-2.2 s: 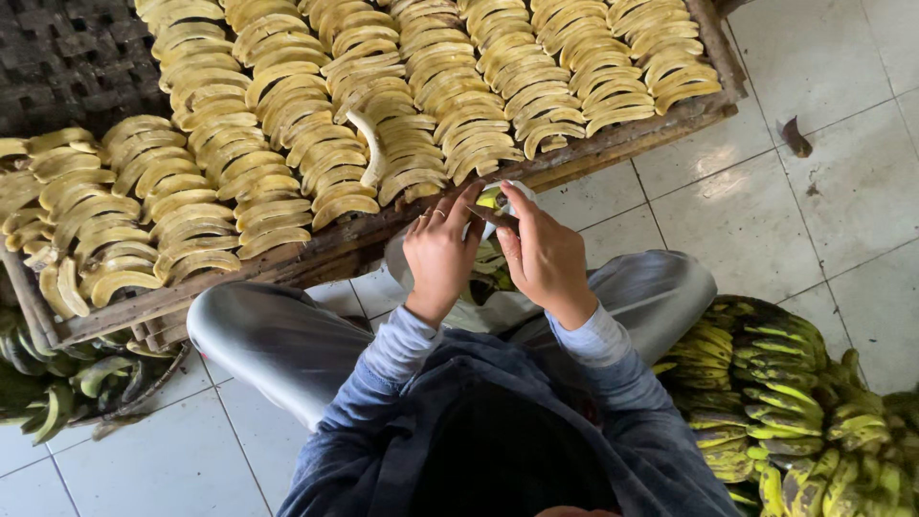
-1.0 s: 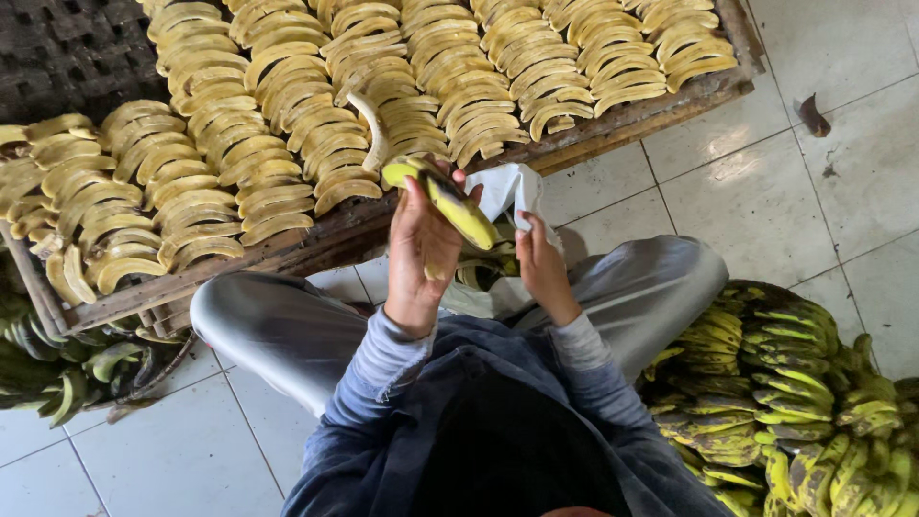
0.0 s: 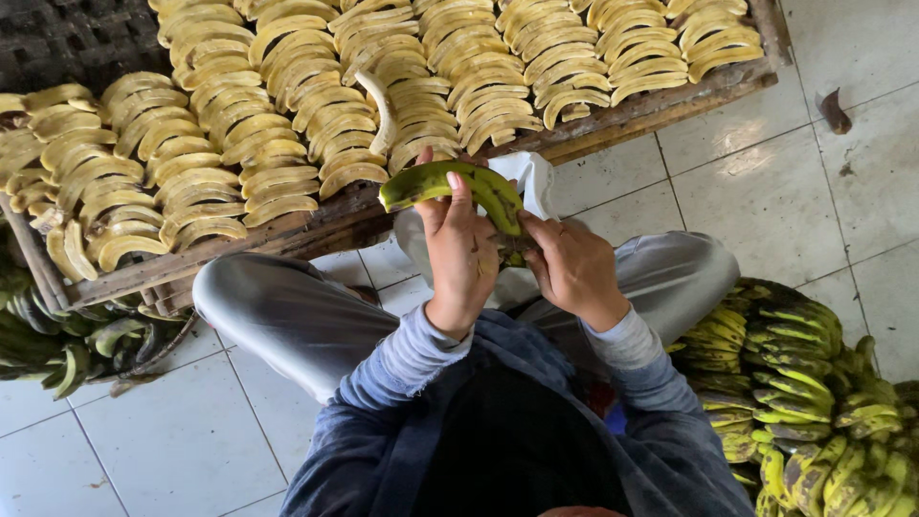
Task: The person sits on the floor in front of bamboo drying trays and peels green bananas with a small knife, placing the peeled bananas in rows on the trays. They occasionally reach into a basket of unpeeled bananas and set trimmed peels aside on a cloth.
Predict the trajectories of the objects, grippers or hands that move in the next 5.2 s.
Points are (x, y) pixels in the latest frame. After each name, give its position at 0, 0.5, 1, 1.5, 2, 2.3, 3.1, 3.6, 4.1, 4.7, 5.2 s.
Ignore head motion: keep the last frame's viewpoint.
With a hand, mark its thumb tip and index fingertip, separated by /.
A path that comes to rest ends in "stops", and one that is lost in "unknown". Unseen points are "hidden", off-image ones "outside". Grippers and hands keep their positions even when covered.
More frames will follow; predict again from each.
small knife with teal handle: (513, 241) (544, 189) (612, 237) (521, 239) (557, 220) (559, 217) (534, 223) (571, 213) (556, 215) (538, 217) (582, 231)
yellow-green spotted banana: (459, 180) (482, 179) (457, 183) (469, 195) (494, 217) (501, 218) (496, 204) (505, 206) (445, 205) (493, 216) (469, 199)
long strip of banana peel: hidden (517, 195) (531, 253) hidden hidden hidden hidden hidden hidden hidden hidden
large piece of banana peel: hidden hidden hidden hidden (468, 177) (463, 177) (507, 199) (533, 213) (512, 241) hidden hidden
left hand: (453, 181)/(429, 147) (493, 198)/(493, 151) (473, 197)/(473, 183) (447, 184)/(468, 178) (449, 184)/(490, 175) (509, 228)/(498, 175) (505, 222)/(490, 188) (497, 221)/(497, 187) (439, 194)/(456, 179) (516, 235)/(513, 220) (440, 181)/(483, 155)
right hand: (525, 252)/(522, 214) (567, 206)/(548, 183) (620, 244)/(602, 211) (494, 226)/(508, 210) (531, 211)/(527, 211) (552, 200)/(540, 210) (516, 208)/(536, 182) (537, 216)/(541, 198) (517, 224)/(521, 209) (506, 202)/(506, 192) (553, 213)/(546, 212)

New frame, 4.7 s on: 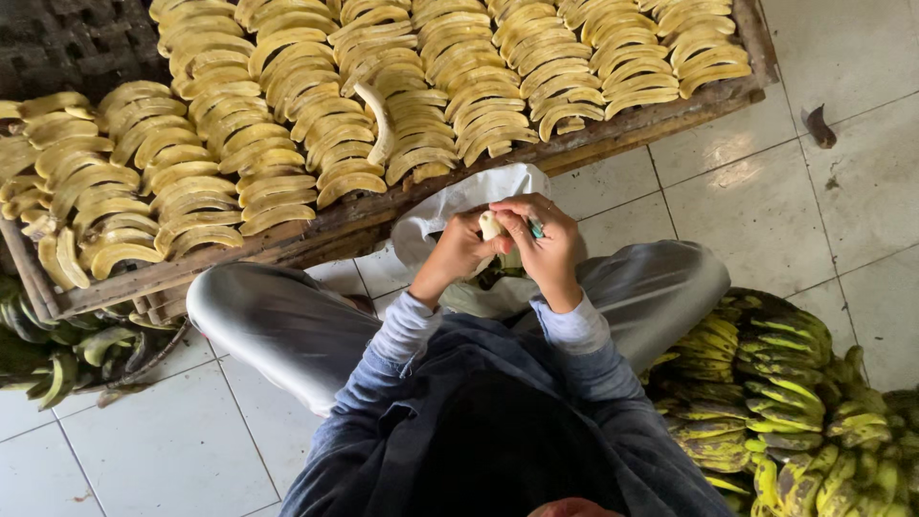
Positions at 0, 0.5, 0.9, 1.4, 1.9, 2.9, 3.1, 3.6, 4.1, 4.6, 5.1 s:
small knife with teal handle: (534, 227) (577, 241) (516, 247) (489, 207) (471, 202) (461, 224) (450, 226) (476, 232) (479, 229) (480, 190) hidden
yellow-green spotted banana: (490, 225) (467, 209) (467, 207) (443, 152) (424, 122) stops
green banana: hidden hidden hidden hidden hidden hidden outside outside (418, 135) (425, 155) (476, 208)
pair of green bananas: hidden hidden hidden hidden hidden hidden hidden outside (393, 116) (348, 130) (348, 130)
left hand: (512, 245)/(509, 230) (437, 191)/(479, 166) (465, 194)/(465, 168) (425, 148)/(416, 110) (111, 222)/(111, 196) outside outside outside (416, 164)/(377, 106) (424, 173)/(418, 143) (478, 229)/(475, 197)
right hand: (502, 212)/(502, 202) (548, 223)/(542, 222) (505, 253)/(509, 225) (466, 190)/(455, 189) (468, 148)/(457, 154) (438, 215)/(438, 206) (435, 218)/(435, 207) (451, 220)/(454, 205) (465, 214)/(460, 204) (484, 205)/(495, 168) (509, 214)/(518, 182)

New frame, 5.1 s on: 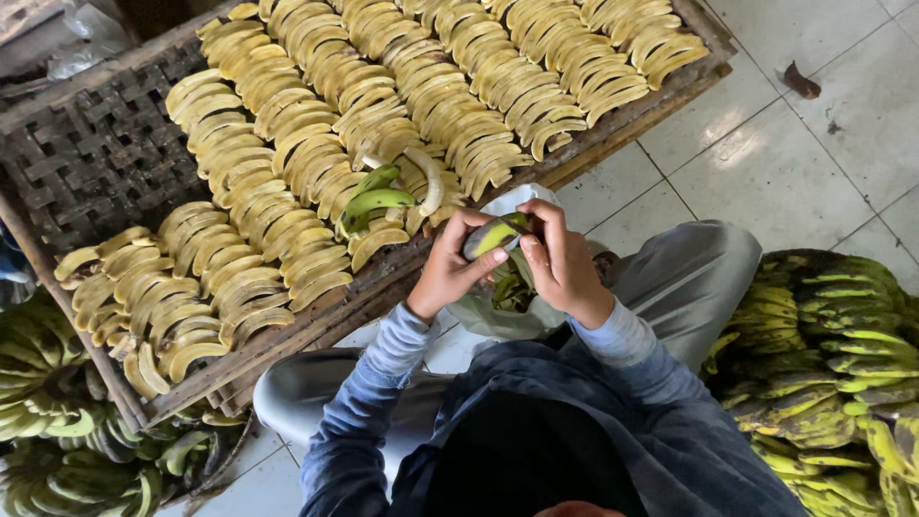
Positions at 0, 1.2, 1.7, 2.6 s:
green banana: (495, 234) (421, 190) (436, 206) (450, 213)
left hand: (502, 253)/(492, 226) (407, 204)/(391, 183) (409, 206)/(407, 189) (425, 205)/(455, 196)
right hand: (527, 231)/(527, 201) (531, 251)/(531, 256) (494, 266)/(491, 235) (471, 283)/(474, 243)

